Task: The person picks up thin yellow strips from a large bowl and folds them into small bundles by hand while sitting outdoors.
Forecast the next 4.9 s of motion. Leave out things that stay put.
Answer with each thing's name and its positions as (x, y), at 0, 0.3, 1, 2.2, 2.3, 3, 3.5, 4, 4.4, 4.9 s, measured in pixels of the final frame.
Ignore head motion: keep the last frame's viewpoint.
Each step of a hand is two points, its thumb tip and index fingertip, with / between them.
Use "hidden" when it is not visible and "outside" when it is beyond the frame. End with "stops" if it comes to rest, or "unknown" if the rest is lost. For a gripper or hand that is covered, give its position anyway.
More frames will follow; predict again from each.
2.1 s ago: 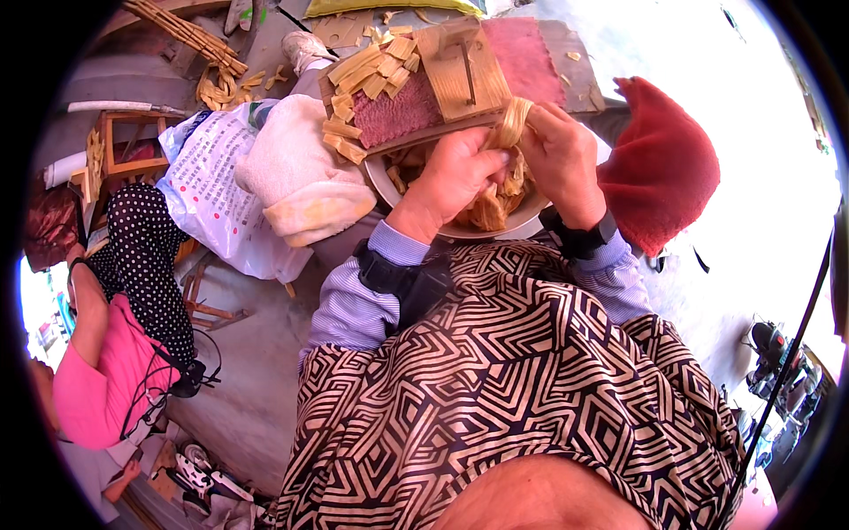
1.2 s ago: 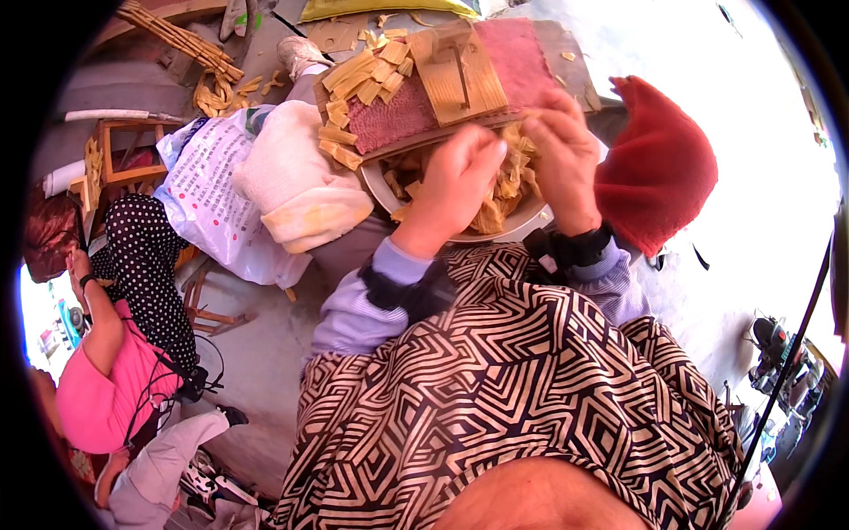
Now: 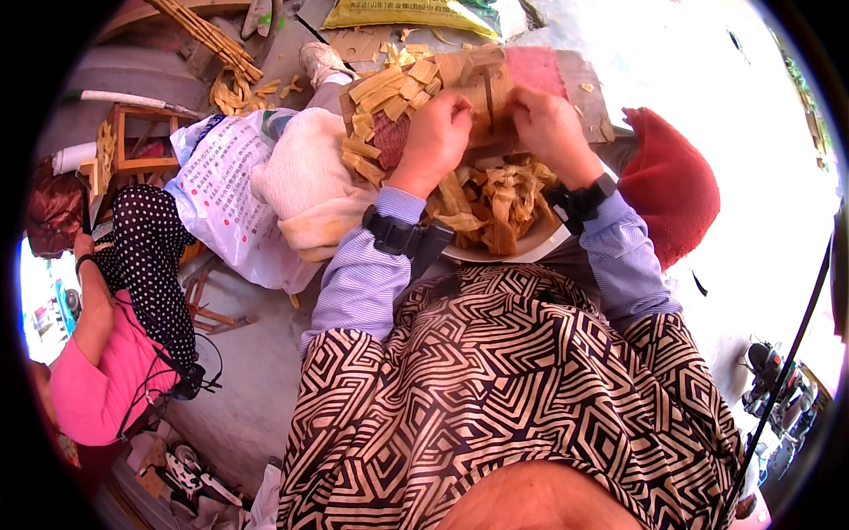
thin yellow tofu-skin strip: (488, 118) (498, 147) (588, 267) (527, 160) (532, 170) (520, 175) (526, 187) (493, 115) (478, 136) (559, 213)
left hand: (468, 109)/(465, 110) (479, 140)/(484, 143) (577, 194)/(589, 196) (516, 156)/(511, 156) (513, 170)/(511, 178) (501, 184)/(510, 174) (508, 191)/(507, 186) (469, 115)/(471, 119) (462, 129)/(461, 133) (553, 237)/(559, 243)
right hand: (518, 109)/(515, 101) (528, 137)/(527, 123) (573, 270)/(549, 273) (541, 160)/(542, 152) (556, 154)/(557, 147) (531, 186)/(521, 172) (543, 194)/(550, 185) (522, 111)/(519, 108) (534, 139)/(537, 130) (549, 158)/(558, 158)

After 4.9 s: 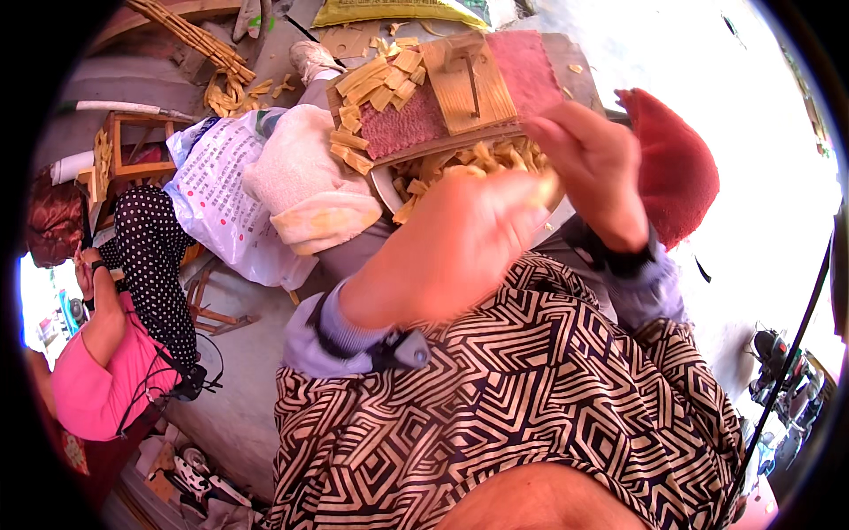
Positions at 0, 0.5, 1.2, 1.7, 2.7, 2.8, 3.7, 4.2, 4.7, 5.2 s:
thin yellow tofu-skin strip: (544, 189) (547, 133) (512, 149) (514, 132) (490, 142) (485, 126) (487, 130) (508, 127) (533, 125) (515, 148)
left hand: (538, 214)/(545, 221) (522, 137)/(542, 142) (494, 155)/(507, 135) (505, 135)/(499, 132) (475, 152)/(475, 157) (468, 132)/(470, 135) (471, 124)/(474, 130) (546, 233)/(553, 217) (533, 160)/(549, 145) (511, 175)/(518, 179)
right hand: (530, 133)/(540, 133) (535, 125)/(512, 128) (507, 140)/(490, 154) (516, 143)/(516, 134) (514, 141)/(507, 135) (510, 121)/(503, 112) (503, 125)/(500, 106) (531, 206)/(539, 197) (531, 126)/(523, 107) (513, 149)/(506, 143)

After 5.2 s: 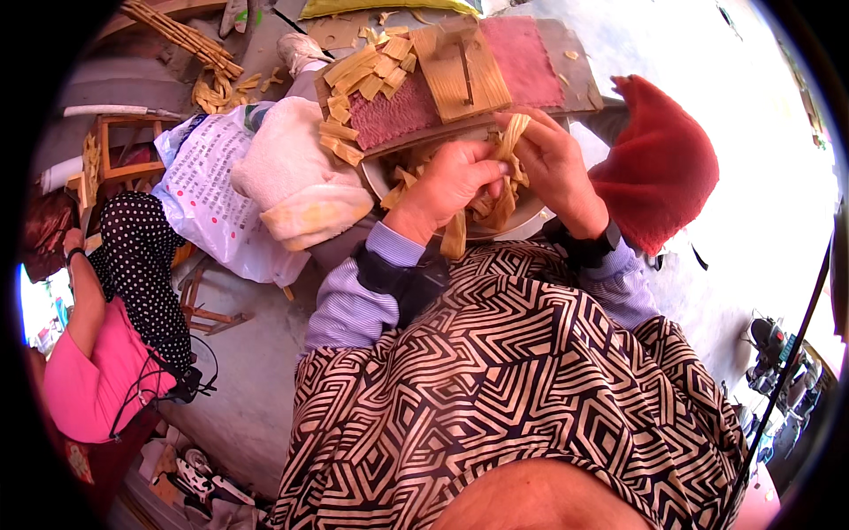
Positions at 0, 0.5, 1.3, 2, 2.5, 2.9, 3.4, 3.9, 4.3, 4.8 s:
thin yellow tofu-skin strip: (511, 136) (513, 153) (512, 144) (502, 163) (497, 164) (482, 117) (470, 91) (486, 125) (504, 112) (531, 92)
left hand: (507, 164)/(514, 168) (491, 160)/(502, 152) (506, 160)/(511, 172) (488, 178)/(488, 197) (487, 178)/(473, 183) (459, 123)/(460, 131) (448, 80)/(442, 79) (492, 111)/(506, 115) (545, 130)/(545, 100) (536, 113)/(548, 112)
right hand: (509, 138)/(501, 131) (507, 158)/(517, 164) (522, 149)/(522, 143) (558, 114)/(551, 105) (521, 173)/(515, 158) (517, 116)/(514, 117) (499, 81)/(498, 75) (490, 93)/(493, 88) (529, 86)/(521, 81) (531, 92)/(523, 85)

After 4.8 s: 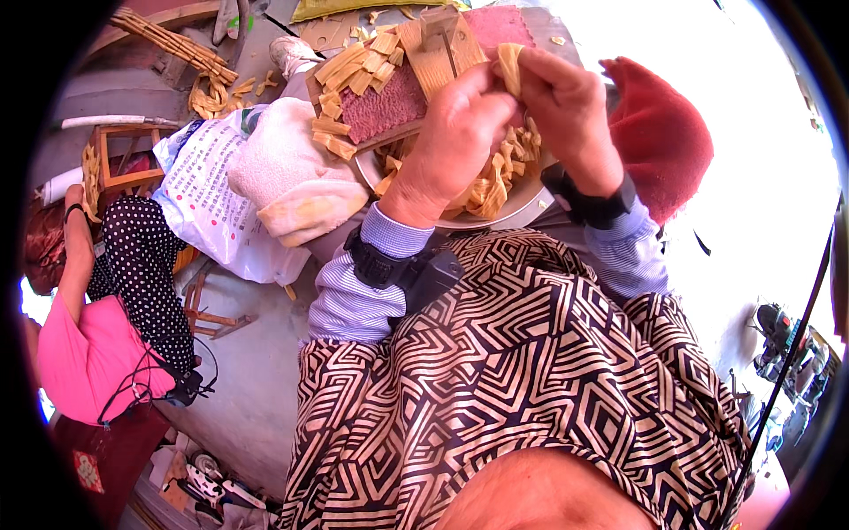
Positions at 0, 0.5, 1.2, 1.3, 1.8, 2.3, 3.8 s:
thin yellow tofu-skin strip: (511, 69) (492, 113) (496, 132) (510, 138) (476, 96) (508, 145) hidden
left hand: (517, 88)/(529, 88) (484, 132)/(489, 130) (486, 148)/(490, 135) (497, 150)/(498, 141) (504, 150)/(513, 113) (527, 156)/(526, 153) (522, 169)/(533, 180)
right hand: (511, 69)/(503, 63) (499, 107)/(506, 103) (493, 123)/(481, 120) (494, 121)/(484, 115) (512, 140)/(497, 108) (507, 132)/(504, 121) (532, 175)/(517, 154)

